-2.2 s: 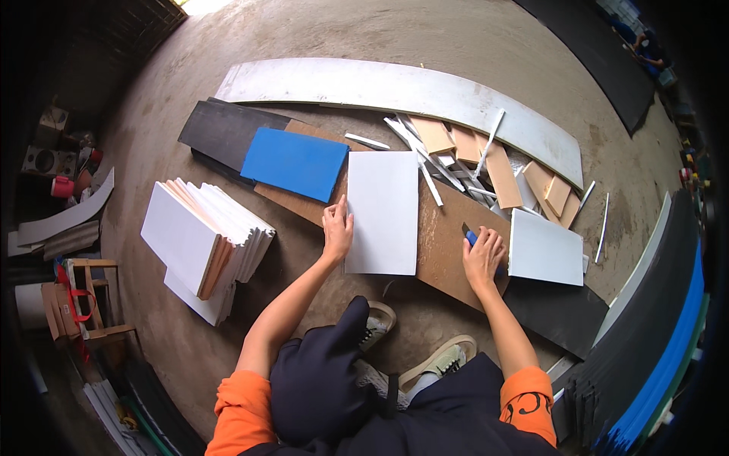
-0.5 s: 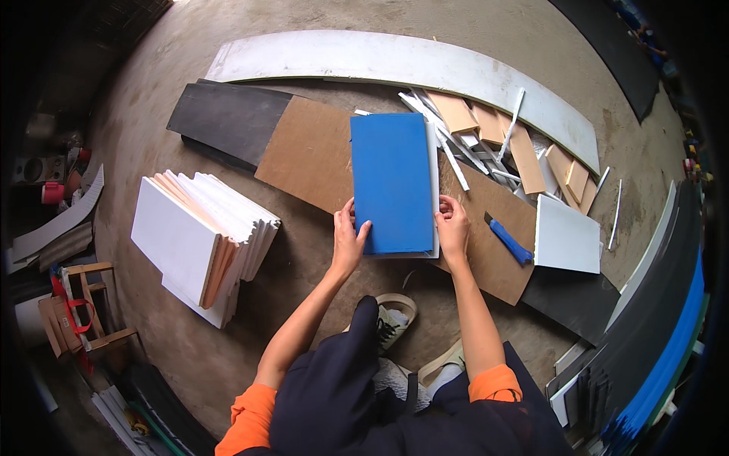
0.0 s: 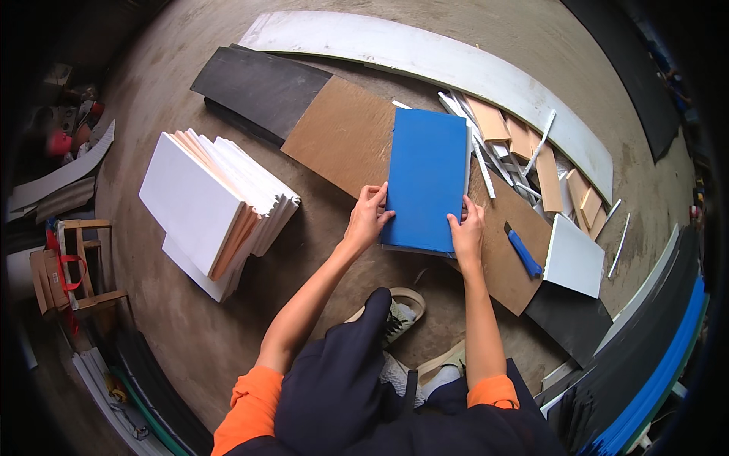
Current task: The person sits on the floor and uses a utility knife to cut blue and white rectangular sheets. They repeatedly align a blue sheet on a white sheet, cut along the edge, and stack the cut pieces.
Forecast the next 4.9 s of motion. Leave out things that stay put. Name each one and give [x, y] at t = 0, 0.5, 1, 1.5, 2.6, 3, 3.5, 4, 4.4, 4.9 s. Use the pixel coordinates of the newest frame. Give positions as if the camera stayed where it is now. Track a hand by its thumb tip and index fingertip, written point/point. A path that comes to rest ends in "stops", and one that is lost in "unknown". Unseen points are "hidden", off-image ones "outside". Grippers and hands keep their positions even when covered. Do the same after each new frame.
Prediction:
left hand: [391, 214]/[389, 183] [390, 223]/[389, 190] [393, 220]/[394, 189] [393, 219]/[390, 191] [406, 156]/[395, 135] [402, 153]/[416, 113] [404, 246]/[414, 192] [392, 254]/[402, 215] [388, 255]/[402, 220] [395, 249]/[402, 220]

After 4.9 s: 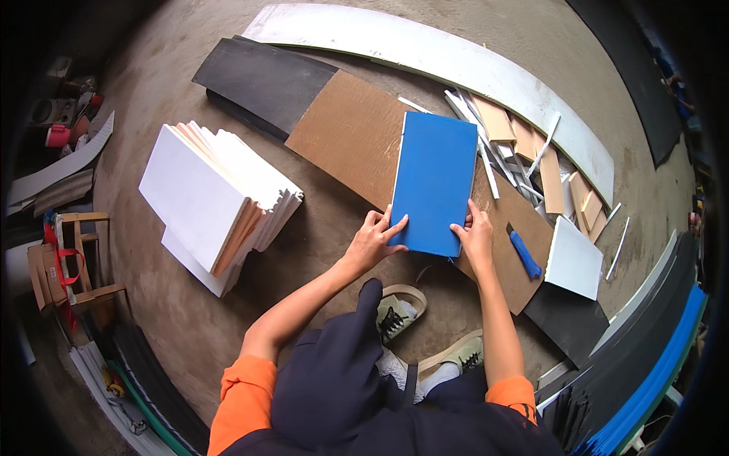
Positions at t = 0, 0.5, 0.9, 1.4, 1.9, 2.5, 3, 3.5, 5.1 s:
blue utility knife: [524, 251] [524, 251] [524, 251] [524, 251] [524, 251] [524, 251] [524, 251] [521, 245] [469, 261]
left hand: [400, 246]/[409, 217] [402, 242]/[407, 216] [408, 194]/[399, 165] [408, 165]/[400, 136] [416, 144]/[405, 129] [411, 141]/[428, 116] [411, 249]/[425, 200] [425, 222]/[429, 171] [432, 220]/[442, 149]
right hand: [452, 228]/[470, 201] [455, 228]/[471, 199] [456, 228]/[473, 201] [456, 227]/[472, 198] [454, 230]/[470, 202] [451, 230]/[470, 201] [450, 226]/[468, 199] [509, 248]/[520, 233] [462, 270]/[468, 271]

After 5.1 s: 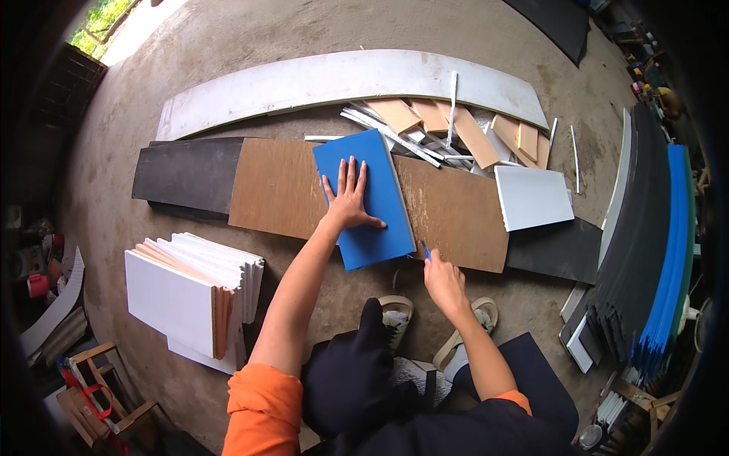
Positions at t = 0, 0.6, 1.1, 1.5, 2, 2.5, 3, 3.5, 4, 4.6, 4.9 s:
blue utility knife: [427, 253] [413, 209] [410, 194] [409, 189] [426, 255] [396, 152] [429, 273] [395, 155] [422, 271] [405, 177] [419, 263]
right hand: [426, 263]/[433, 261] [399, 184]/[404, 183] [410, 200]/[417, 199] [394, 167]/[398, 164] [431, 261]/[433, 262] [391, 144]/[395, 143] [428, 273]/[434, 273] [387, 147]/[394, 145] [425, 274]/[430, 273] [394, 159]/[398, 158] [419, 270]/[426, 269]

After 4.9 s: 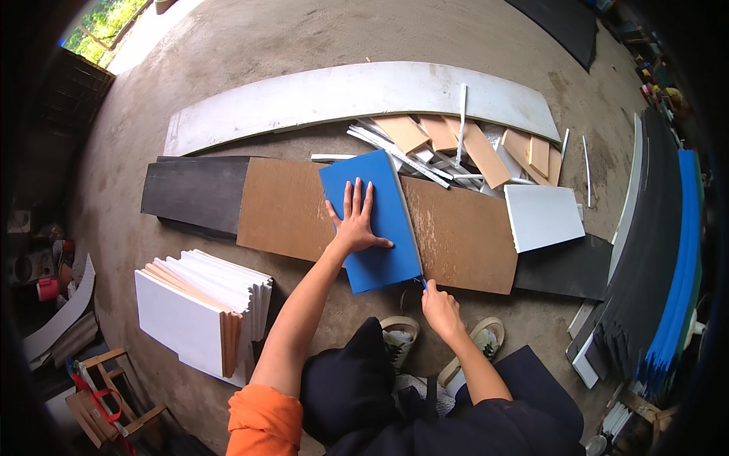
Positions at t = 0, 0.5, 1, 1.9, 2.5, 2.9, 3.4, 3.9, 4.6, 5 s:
blue rectangular sheet: [370, 221] [373, 220] [369, 220] [333, 249] stops
white foam sheet: hidden hidden [395, 188] [472, 254] [469, 261] [468, 265] [474, 270] [470, 272] [475, 274] [477, 278]
blue utility knife: [425, 285] [427, 226] [427, 225] [537, 276] [535, 256] [533, 254] [538, 250] [528, 266] [526, 257] [495, 270]
left hand: [390, 249]/[369, 184] [389, 232]/[369, 184] [404, 218]/[365, 175] [493, 213]/[503, 189] [510, 223]/[520, 205] [514, 221]/[525, 207] [509, 230]/[514, 218] [507, 236]/[512, 225] [509, 241]/[517, 224] [513, 260]/[523, 246]
right hand: [425, 291]/[432, 289] [414, 237]/[425, 233] [409, 224]/[418, 228] [525, 286]/[536, 263] [524, 280]/[531, 274] [531, 273]/[528, 273] [536, 265]/[531, 267] [528, 284]/[521, 283] [524, 272]/[518, 272] [494, 277]/[491, 277]

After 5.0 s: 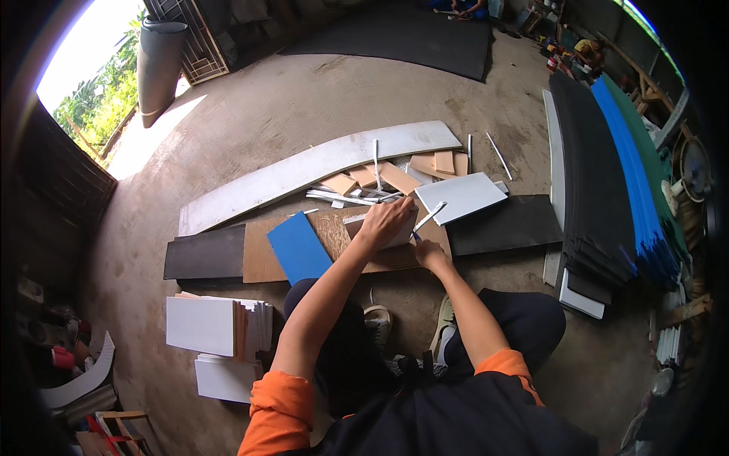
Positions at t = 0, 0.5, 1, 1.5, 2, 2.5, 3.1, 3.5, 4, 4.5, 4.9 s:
white foam sheet: [384, 231] [379, 228] [374, 215] [374, 214] [384, 205] [397, 205] [323, 194] [299, 198] [269, 205] [190, 314] [190, 330]
blue utility knife: [417, 239] [411, 240] [410, 250] [412, 265] [462, 209] [496, 163] [474, 154] [394, 217] [380, 216] stops
thin white foam strip: hidden hidden hidden hidden hidden [400, 151] [420, 138] [354, 186] stops
left hand: [401, 211]/[402, 199] [411, 211]/[400, 188] [411, 204]/[400, 200] [409, 202]/[399, 197] [371, 169]/[364, 166] [345, 160]/[343, 152] [272, 182]/[271, 180] [284, 220]/[271, 216] [269, 247]/[249, 243] [211, 339]/[206, 341] [223, 329]/[202, 337]
right hand: [416, 243]/[419, 248] [413, 246]/[419, 253] [412, 257]/[416, 265] [412, 275]/[417, 279] [449, 222]/[459, 226] [475, 181]/[489, 180] [460, 167]/[467, 171] [405, 228]/[407, 219] [319, 201]/[312, 220] [213, 291]/[213, 286] [248, 283]/[236, 277]

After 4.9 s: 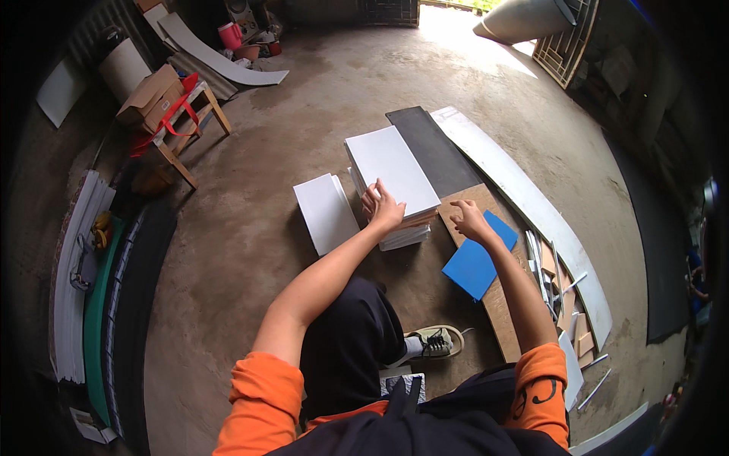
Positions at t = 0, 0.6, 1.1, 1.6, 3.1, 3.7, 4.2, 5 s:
blue rectangular sheet: [477, 258] [487, 253] [492, 254] [492, 254] [513, 237] [541, 283] [545, 264] [520, 306]
white foam sheet: [392, 171] [409, 177] stops
white foam sheet: [572, 370] [572, 370] [572, 370] [572, 367] [515, 308] [524, 330] stops
blue utility knife: [545, 322] [541, 324] [559, 366] [555, 402] [541, 327] [551, 348] [551, 354] hidden
left hand: [405, 206]/[384, 184] [472, 286]/[485, 277] [522, 296]/[528, 288] [557, 352]/[566, 336] [474, 210]/[469, 206] [506, 268]/[503, 262] [524, 306]/[522, 286] [485, 290]/[489, 277]
right hand: [456, 216]/[455, 202] [523, 335]/[536, 325] [544, 376]/[551, 371] [545, 410]/[550, 407] [526, 332]/[541, 330] [543, 354]/[556, 353] [542, 308]/[545, 308] [538, 340]/[546, 339]

